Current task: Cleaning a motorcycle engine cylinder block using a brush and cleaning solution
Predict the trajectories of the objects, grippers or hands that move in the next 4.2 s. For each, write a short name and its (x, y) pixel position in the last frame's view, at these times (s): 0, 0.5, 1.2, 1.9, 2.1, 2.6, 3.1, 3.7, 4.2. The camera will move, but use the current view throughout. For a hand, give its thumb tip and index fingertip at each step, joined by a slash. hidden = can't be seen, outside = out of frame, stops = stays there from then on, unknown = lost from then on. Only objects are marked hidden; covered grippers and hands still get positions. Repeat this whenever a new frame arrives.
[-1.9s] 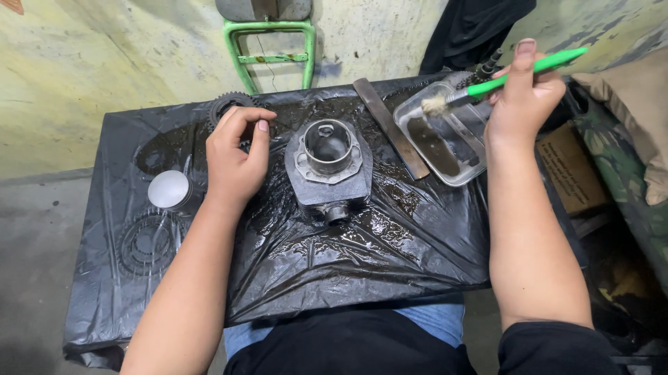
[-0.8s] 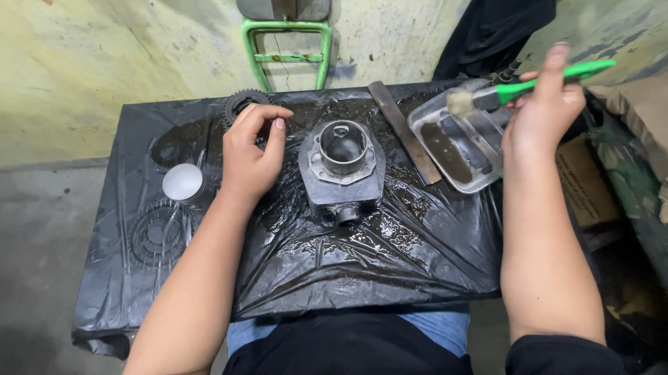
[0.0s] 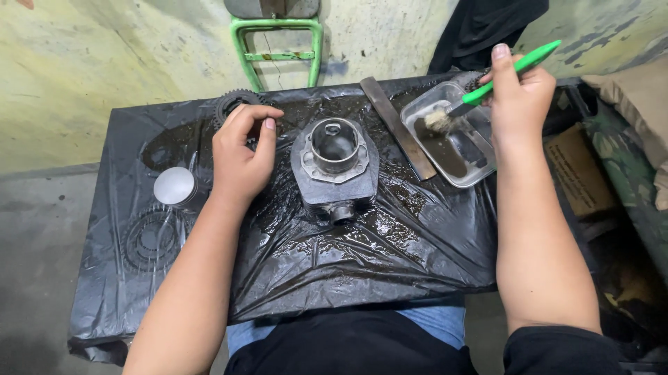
green-handled paintbrush with white bristles: (483, 92) (482, 91) (432, 121) (422, 131) (418, 123) (422, 129) (422, 138) (416, 124) (405, 135)
right hand: (502, 46)/(487, 82) (506, 46)/(488, 80) (451, 86)/(432, 111) (435, 100)/(422, 127) (436, 95)/(427, 116) (436, 97)/(424, 125) (424, 98)/(413, 133) (429, 93)/(416, 119) (407, 115)/(407, 136)

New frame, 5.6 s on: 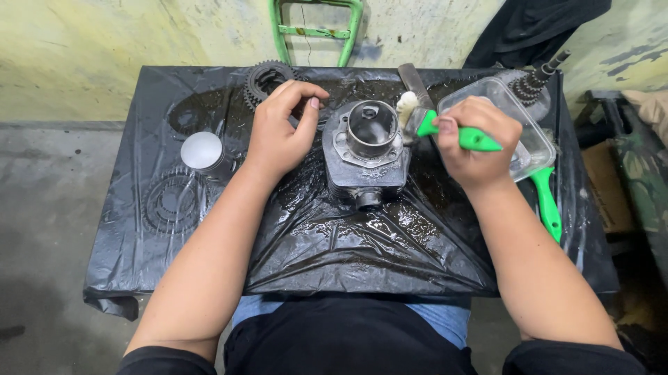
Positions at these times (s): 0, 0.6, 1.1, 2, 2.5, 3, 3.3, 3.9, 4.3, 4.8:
green-handled paintbrush with white bristles: (438, 127) (445, 129) (455, 128) (443, 110) (453, 101) (437, 107) (436, 102) (411, 109) (456, 108) (423, 107)
right hand: (443, 116)/(438, 131) (456, 110)/(443, 133) (476, 95)/(455, 124) (468, 92)/(446, 105) (481, 83)/(454, 97) (457, 89)/(435, 103) (461, 89)/(442, 97) (426, 105)/(412, 101) (499, 81)/(452, 101) (445, 95)/(421, 99)

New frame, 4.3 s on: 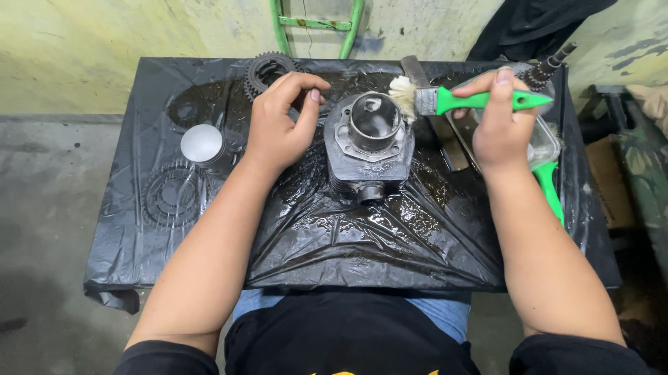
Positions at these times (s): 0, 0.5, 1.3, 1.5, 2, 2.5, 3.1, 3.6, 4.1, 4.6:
green-handled paintbrush with white bristles: (460, 102) (428, 100) (455, 87) (436, 80) (470, 107) (475, 117) (469, 121) (467, 116) (471, 130) (457, 113)
left hand: (312, 88)/(329, 87) (312, 88)/(328, 86) (312, 91)/(326, 91) (313, 91)/(326, 91) (314, 89)/(327, 89) (298, 82)/(317, 113) (301, 85)/(282, 120) (299, 86)/(314, 85) (292, 80)/(303, 74) (295, 81)/(304, 75)
right hand: (505, 74)/(457, 95) (450, 88)/(426, 93) (480, 72)/(454, 78) (456, 81)/(437, 69) (522, 73)/(468, 101) (520, 75)/(480, 112) (507, 87)/(469, 115) (503, 83)/(462, 108) (516, 85)/(475, 135) (482, 89)/(457, 117)

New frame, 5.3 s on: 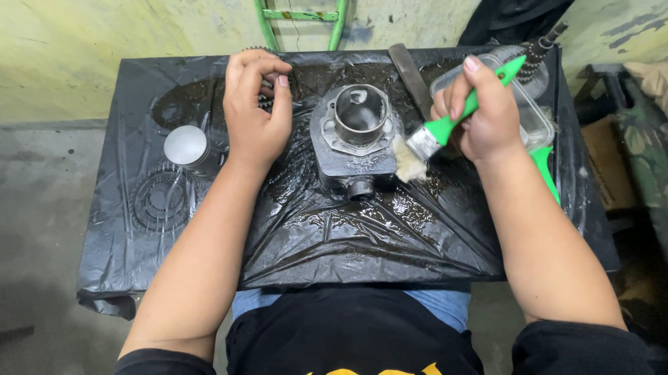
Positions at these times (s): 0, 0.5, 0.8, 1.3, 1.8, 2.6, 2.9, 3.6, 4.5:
green-handled paintbrush with white bristles: (452, 120) (448, 93) (472, 78) (445, 117) (464, 90) (451, 86) (456, 111) (454, 94) (454, 105)
right hand: (471, 63)/(460, 112) (477, 68)/(446, 91) (510, 47)/(479, 74) (455, 96)/(439, 119) (498, 69)/(498, 67) (480, 52)/(454, 80) (479, 67)/(460, 106) (487, 51)/(456, 85) (489, 67)/(455, 102)

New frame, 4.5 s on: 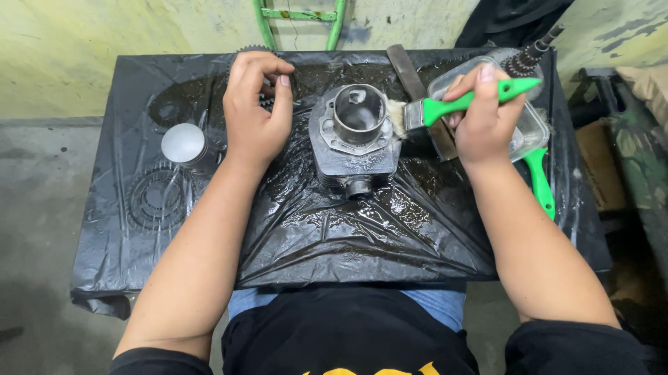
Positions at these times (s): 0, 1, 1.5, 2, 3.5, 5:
green-handled paintbrush with white bristles: (452, 106) (451, 99) (436, 89) (459, 110) (452, 121) (453, 117)
right hand: (487, 69)/(453, 103) (475, 51)/(453, 89) (454, 72)/(438, 86) (486, 69)/(466, 106) (471, 75)/(454, 113) (475, 73)/(453, 112)

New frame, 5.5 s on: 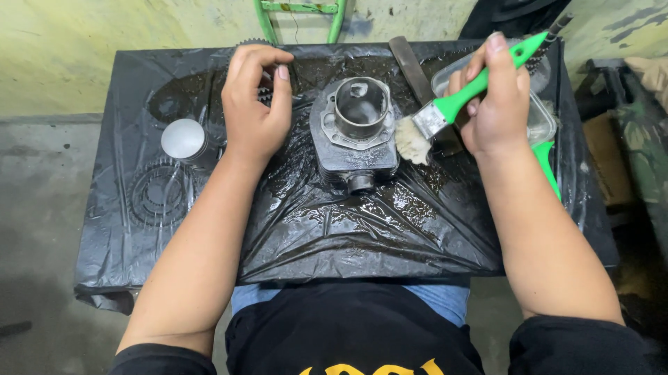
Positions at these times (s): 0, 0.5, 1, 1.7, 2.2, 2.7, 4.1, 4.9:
green-handled paintbrush with white bristles: (463, 96) (448, 104) (407, 134) (264, 30) (319, 34) (276, 75) (304, 59) (265, 114)
left hand: (278, 68)/(289, 62) (291, 70)/(307, 68) (404, 158)/(403, 125) (282, 42)/(272, 28) (325, 49)/(309, 41) (282, 88)/(279, 81) (326, 62)/(311, 60) (282, 119)/(271, 117)
right hand: (494, 39)/(476, 79) (485, 64)/(460, 77) (426, 131)/(412, 119) (467, 107)/(426, 104) (451, 94)/(421, 104) (443, 91)/(414, 104) (442, 89)/(416, 105) (448, 86)/(420, 98)

